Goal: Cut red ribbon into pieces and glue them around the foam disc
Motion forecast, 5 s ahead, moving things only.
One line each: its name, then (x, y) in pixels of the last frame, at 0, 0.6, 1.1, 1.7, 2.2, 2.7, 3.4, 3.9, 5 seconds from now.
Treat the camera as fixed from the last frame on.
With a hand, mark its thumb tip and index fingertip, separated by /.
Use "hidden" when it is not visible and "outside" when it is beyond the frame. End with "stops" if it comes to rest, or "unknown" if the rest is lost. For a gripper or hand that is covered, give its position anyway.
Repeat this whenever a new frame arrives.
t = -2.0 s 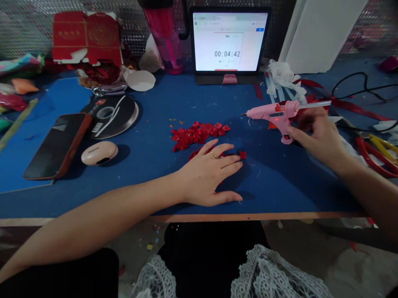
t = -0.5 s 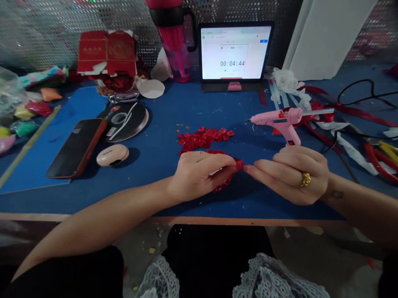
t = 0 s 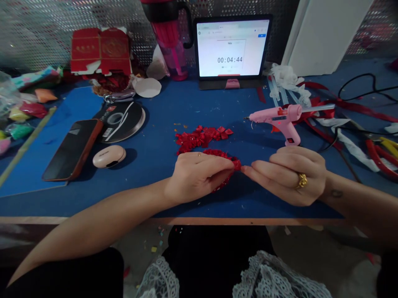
right hand: (247, 170)/(252, 173) (248, 163)/(248, 162) (243, 161)/(243, 165) (242, 161)/(243, 165) (242, 160)/(243, 165) (243, 160)/(243, 167) (241, 165)/(241, 169) (241, 168)/(238, 172) (244, 166)/(241, 167)

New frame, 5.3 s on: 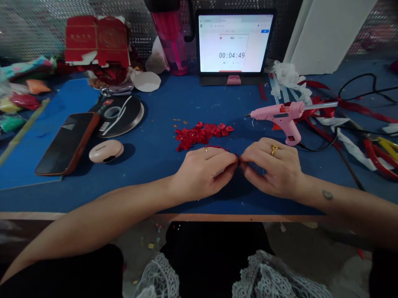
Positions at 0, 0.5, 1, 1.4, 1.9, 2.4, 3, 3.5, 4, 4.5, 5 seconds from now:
small red ribbon piece: (239, 160) (238, 161) (247, 161) (262, 157) (240, 156) (244, 162) (241, 162) (250, 164) (259, 167) (256, 167) (252, 167)
left hand: (234, 164)/(235, 164) (234, 166)/(231, 171) (239, 163)/(233, 167) (247, 159)/(245, 164) (232, 160)/(231, 163) (233, 163)/(235, 166) (231, 164)/(232, 171) (240, 166)/(243, 167) (247, 170)/(247, 179) (240, 177)/(237, 187) (243, 171)/(244, 174)
right hand: (245, 162)/(242, 165) (243, 165)/(239, 168) (248, 162)/(246, 165) (257, 158)/(256, 162) (242, 160)/(238, 162) (245, 162)/(245, 168) (243, 165)/(240, 169) (252, 164)/(247, 167) (255, 169)/(253, 176) (249, 175)/(249, 184) (252, 168)/(249, 173)

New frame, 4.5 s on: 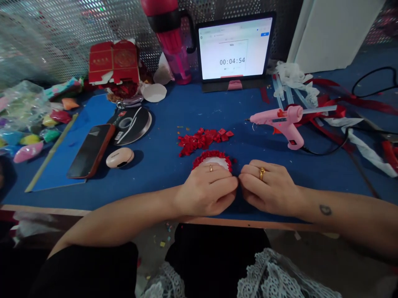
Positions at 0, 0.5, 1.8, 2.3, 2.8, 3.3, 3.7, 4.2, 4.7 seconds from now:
small red ribbon piece: (245, 174) (242, 174) hidden (246, 146) (247, 150) (237, 155) (229, 133) stops
left hand: (235, 183)/(233, 193) (238, 177)/(239, 180) (237, 186)/(235, 192) (244, 201)/(242, 201) (244, 199)/(244, 189) (224, 194)/(233, 152) (224, 165)/(222, 139) (214, 136)/(220, 139) (207, 129)/(217, 138)
right hand: (245, 181)/(246, 190) (247, 175)/(244, 179) (246, 185)/(247, 190) (249, 144)/(250, 151) (248, 149)/(244, 148) (241, 156)/(238, 154) (247, 149)/(243, 146) (236, 155)/(228, 144) (236, 161)/(230, 154)

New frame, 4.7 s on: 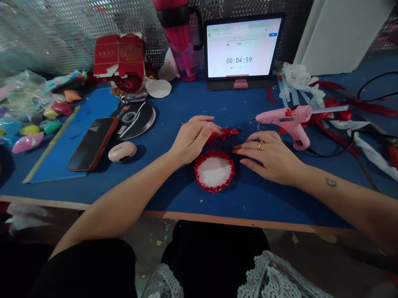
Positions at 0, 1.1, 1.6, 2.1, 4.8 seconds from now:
pink hot glue gun: (289, 118) (289, 118) (285, 118) (300, 138) hidden
left hand: (214, 125)/(222, 135) (247, 196)/(237, 170) (247, 198)/(238, 173) stops
right hand: (241, 159)/(234, 152) (312, 158)/(333, 156) (276, 132)/(285, 139) (295, 160)/(290, 155) unknown

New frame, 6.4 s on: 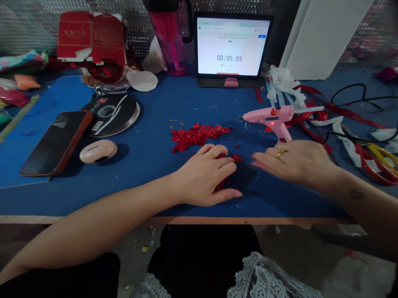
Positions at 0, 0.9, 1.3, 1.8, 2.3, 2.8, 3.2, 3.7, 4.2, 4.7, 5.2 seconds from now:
small red ribbon piece: (237, 158) (239, 161) (240, 171) (240, 172) (241, 172) (243, 180) (243, 170) (242, 169) stops
left hand: (243, 197)/(229, 175) (233, 166)/(228, 164) (237, 176)/(235, 177) (235, 178)/(236, 181) (232, 177)/(236, 178) (234, 180)/(238, 182) (237, 178)/(236, 175) (232, 184)/(239, 180) (233, 179)/(236, 179) (232, 171)/(236, 173) (233, 173)/(237, 176)
right hand: (258, 158)/(262, 158) (253, 164)/(252, 167) (262, 177)/(251, 177) (261, 179)/(250, 179) (250, 164)/(250, 164) (243, 176)/(244, 180) (245, 168)/(250, 172) (244, 169)/(255, 173) (244, 172)/(255, 176) (241, 171)/(240, 166) (243, 168)/(242, 170)

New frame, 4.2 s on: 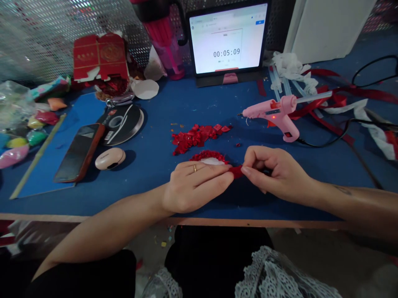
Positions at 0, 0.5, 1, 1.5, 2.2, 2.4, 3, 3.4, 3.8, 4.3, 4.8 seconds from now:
left hand: (228, 180)/(232, 181) (228, 173)/(231, 174) (228, 174)/(232, 177) (230, 175)/(233, 176) (228, 173)/(232, 174) (227, 172)/(232, 175) (227, 171)/(235, 170) (227, 172)/(235, 170) (228, 174)/(237, 171) (232, 173)/(232, 169) (233, 174)/(235, 171)
right hand: (240, 172)/(252, 177) (238, 172)/(237, 167) (239, 168)/(239, 170) (240, 169)/(238, 172) (244, 169)/(241, 171) (243, 171)/(241, 175) (242, 173)/(242, 177) (240, 173)/(235, 178) (238, 175)/(233, 178) (244, 171)/(242, 175) (243, 173)/(239, 174)

